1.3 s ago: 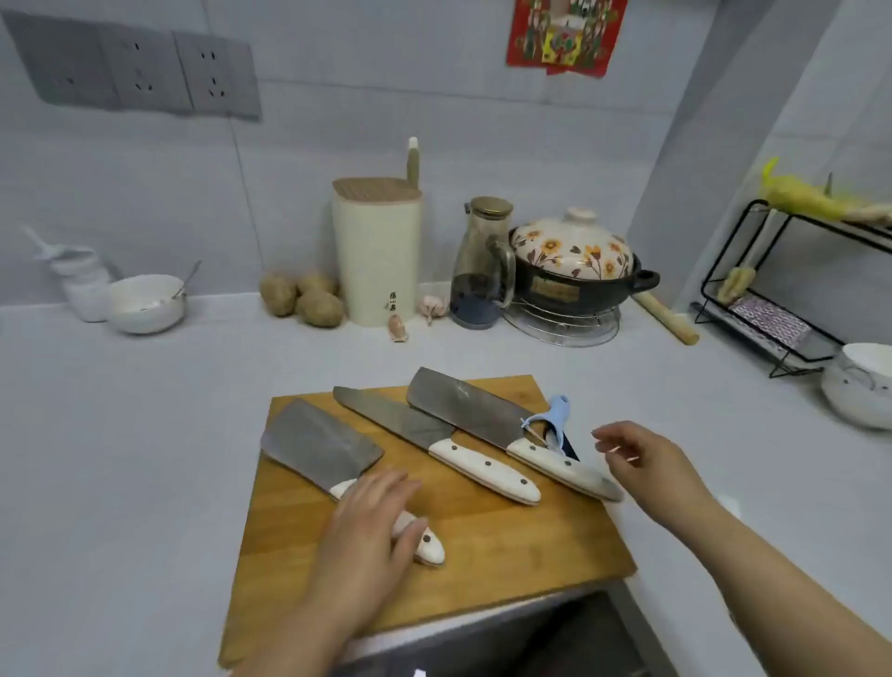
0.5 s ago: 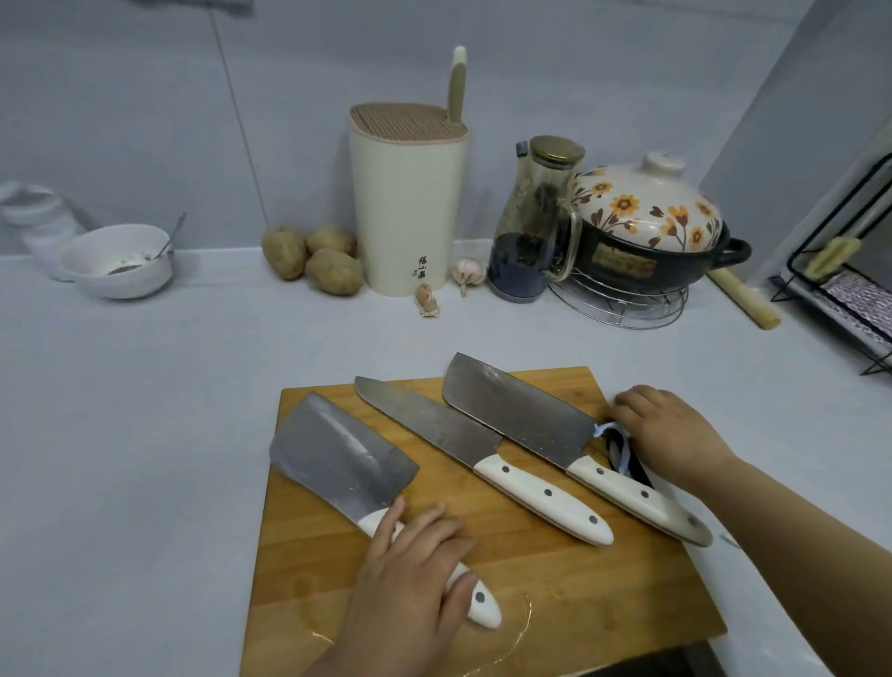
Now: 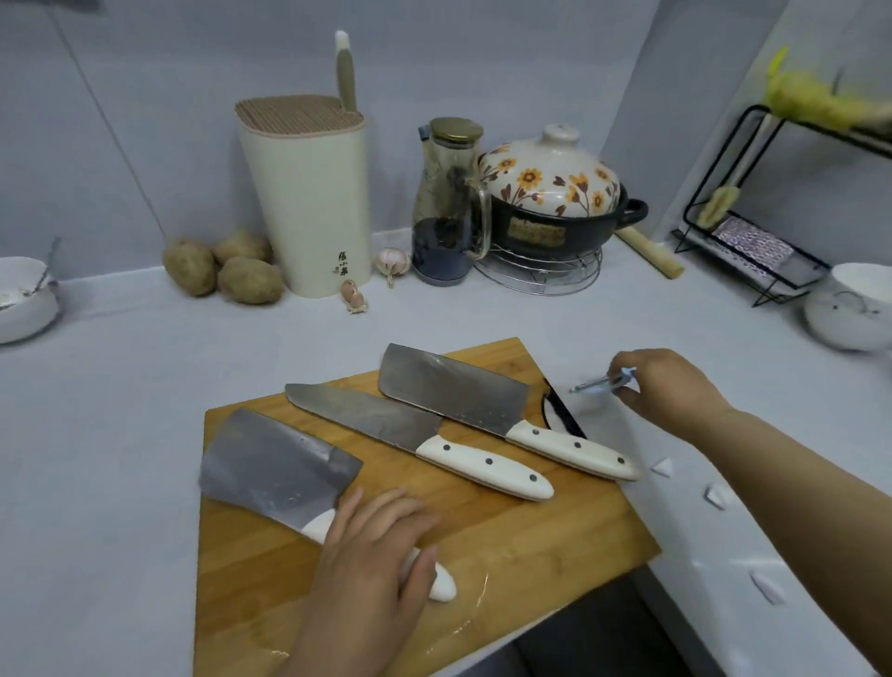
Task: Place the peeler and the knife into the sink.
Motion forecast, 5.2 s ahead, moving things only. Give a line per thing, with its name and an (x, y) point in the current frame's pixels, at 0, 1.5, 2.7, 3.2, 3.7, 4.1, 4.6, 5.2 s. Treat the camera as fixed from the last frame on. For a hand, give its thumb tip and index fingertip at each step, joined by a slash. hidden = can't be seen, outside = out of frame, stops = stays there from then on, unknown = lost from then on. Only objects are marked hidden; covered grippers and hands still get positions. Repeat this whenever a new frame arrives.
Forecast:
light blue peeler: (613, 380) outside outside stops
short wide cleaver with white handle: (300, 496) (300, 496) (300, 496) (300, 496) (300, 496) (301, 492) (264, 503) (277, 494)
pointed chef's knife with white handle: (407, 433) (407, 433) (407, 433) (407, 433) (407, 433) (408, 433) (425, 451) (383, 489)
left hand: (436, 549)/(446, 533) outside outside outside/(685, 653) (420, 510)/(354, 505) (401, 552)/(332, 516) (283, 631)/(211, 596) (283, 619)/(238, 575)
right hand: (615, 387)/(615, 379) outside outside outside (488, 472)/(484, 430) (460, 497)/(457, 457) (474, 540)/(480, 498) (460, 588)/(456, 542)

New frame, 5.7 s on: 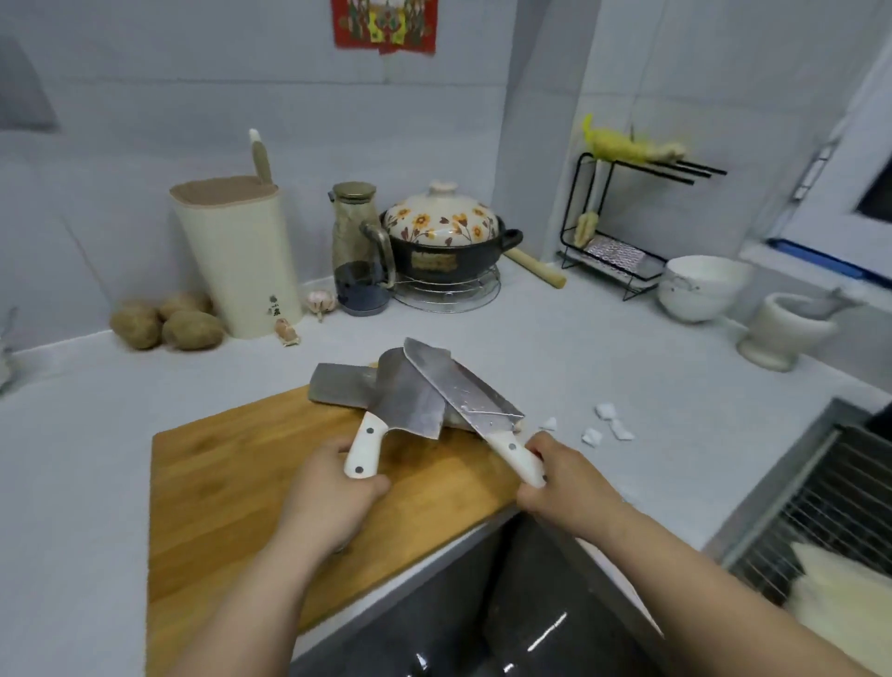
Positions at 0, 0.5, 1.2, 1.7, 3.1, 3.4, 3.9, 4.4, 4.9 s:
short wide cleaver with white handle: (396, 409) (776, 497) outside outside outside outside outside stops
pointed chef's knife with white handle: (474, 405) outside outside outside outside outside outside stops
left hand: (387, 477)/(365, 433) (760, 572)/(751, 522) outside outside outside outside outside outside (346, 543)/(342, 535)
right hand: (516, 484)/(513, 456) outside outside outside outside outside outside outside (485, 448)/(480, 424)

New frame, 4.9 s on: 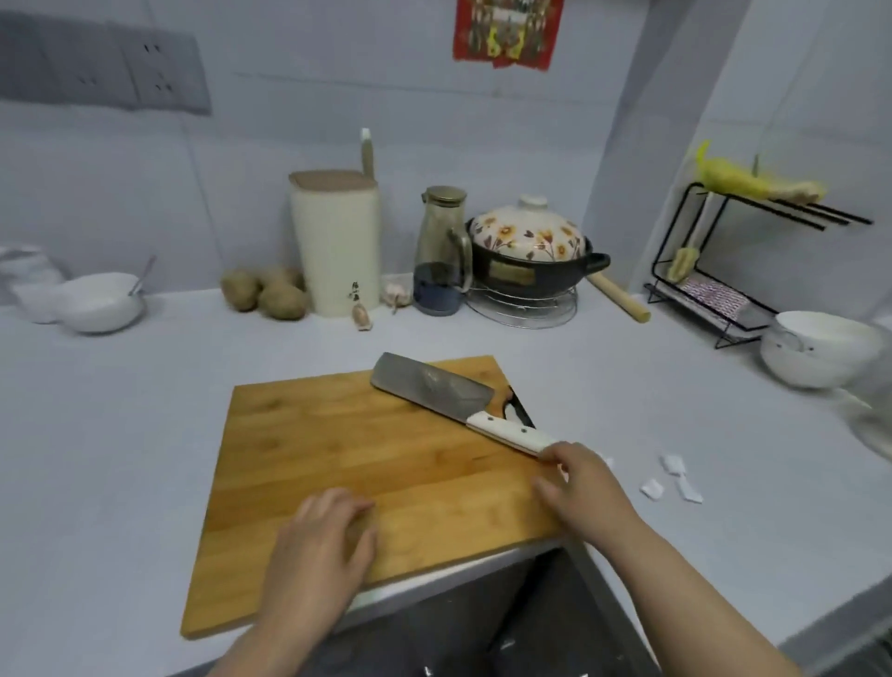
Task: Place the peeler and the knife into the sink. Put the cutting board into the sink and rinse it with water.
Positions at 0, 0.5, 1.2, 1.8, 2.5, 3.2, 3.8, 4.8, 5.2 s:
long rectangular cleaver with white handle: (456, 399) (453, 399) (633, 453) hidden outside outside outside outside hidden
left hand: (376, 527)/(374, 519) (386, 534)/(394, 529) (488, 598)/(489, 572) outside outside outside outside outside (526, 614)/(558, 592)
right hand: (530, 470)/(530, 444) (491, 433)/(494, 414) (681, 547)/(687, 520) unknown

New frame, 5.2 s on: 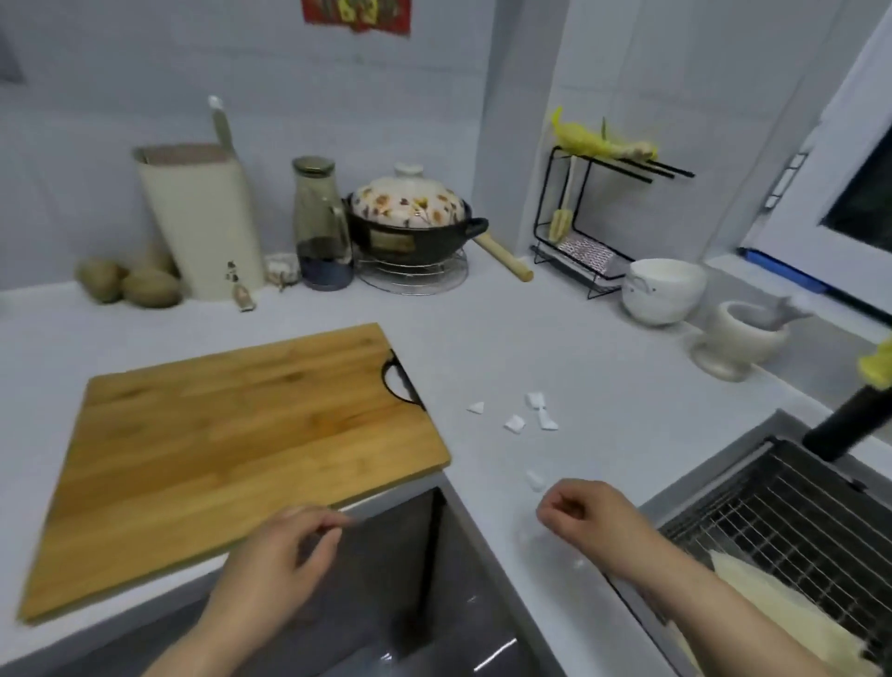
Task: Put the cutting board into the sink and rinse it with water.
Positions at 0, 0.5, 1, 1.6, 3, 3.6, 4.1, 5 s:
bamboo cutting board: (244, 444) (244, 444) (260, 448) (291, 446) outside hidden hidden outside
left hand: (349, 535)/(377, 511) (115, 481)/(93, 461) (95, 455)/(73, 445) (118, 440)/(110, 436) (611, 515)/(603, 493) outside outside outside
right hand: (536, 506)/(542, 523) (399, 371)/(413, 365) (387, 353)/(408, 373) (432, 379)/(434, 377) outside unknown

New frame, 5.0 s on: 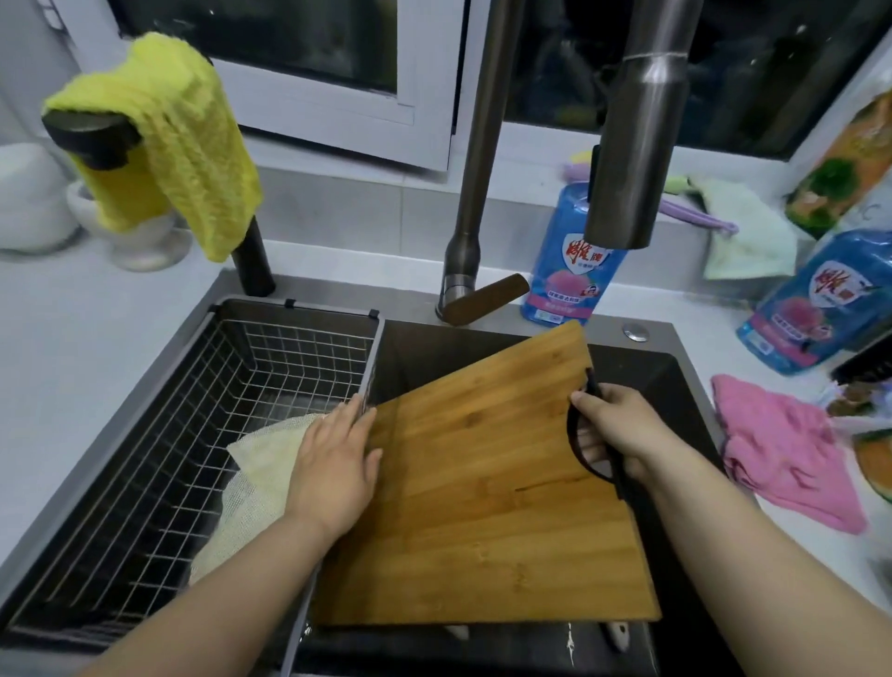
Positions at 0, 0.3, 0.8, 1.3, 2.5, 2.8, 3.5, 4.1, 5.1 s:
bamboo cutting board: (481, 489) (469, 499) (469, 523) (473, 522) stops
left hand: (383, 433)/(377, 388) (380, 432)/(373, 390) (378, 440)/(373, 399) (376, 447)/(366, 413) (375, 467)/(363, 407) (374, 456)/(356, 398) (373, 454)/(357, 397) (373, 457)/(357, 399) (392, 473)/(366, 410)
right hand: (571, 390)/(563, 402) (553, 409)/(547, 419) (586, 487)/(575, 493) (594, 482)/(593, 498) (506, 281)/(505, 265) (503, 280)/(505, 277) (501, 284)/(505, 279) (504, 285)/(506, 281) (597, 507)/(591, 512)

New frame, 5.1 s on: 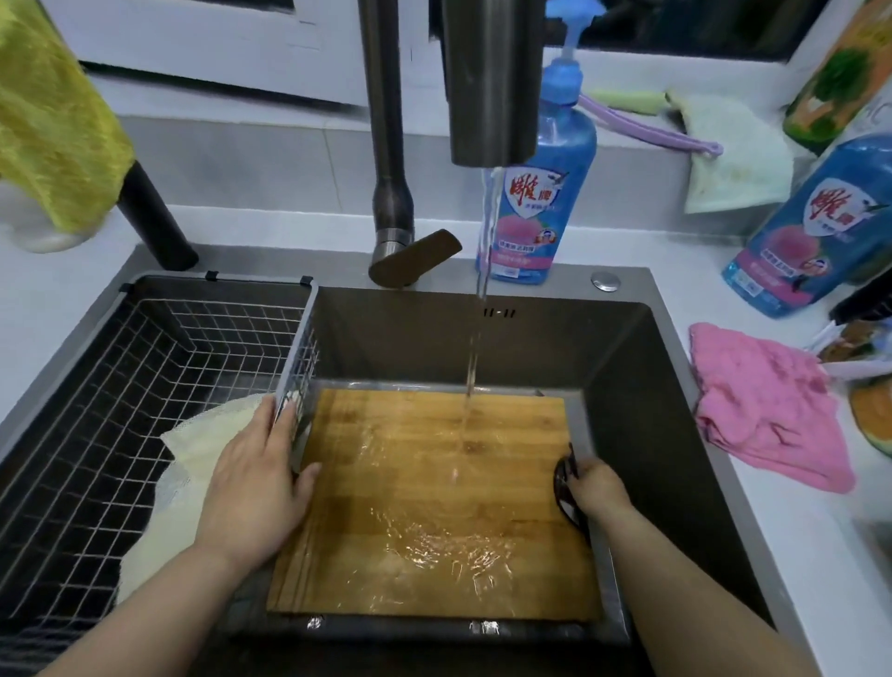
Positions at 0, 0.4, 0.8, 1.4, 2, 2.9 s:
bamboo cutting board: (436, 500) (443, 501) (438, 503) (409, 508) (525, 531) (517, 525)
left hand: (319, 459)/(288, 392) (318, 469)/(291, 408) (327, 457)/(296, 395) (319, 440)/(292, 384) (421, 425)/(401, 375) (437, 456)/(412, 411)
right hand: (567, 474)/(562, 479) (562, 470)/(566, 498) (550, 455)/(559, 484) (542, 430)/(543, 456) (710, 472)/(728, 510) (667, 484)/(723, 515)

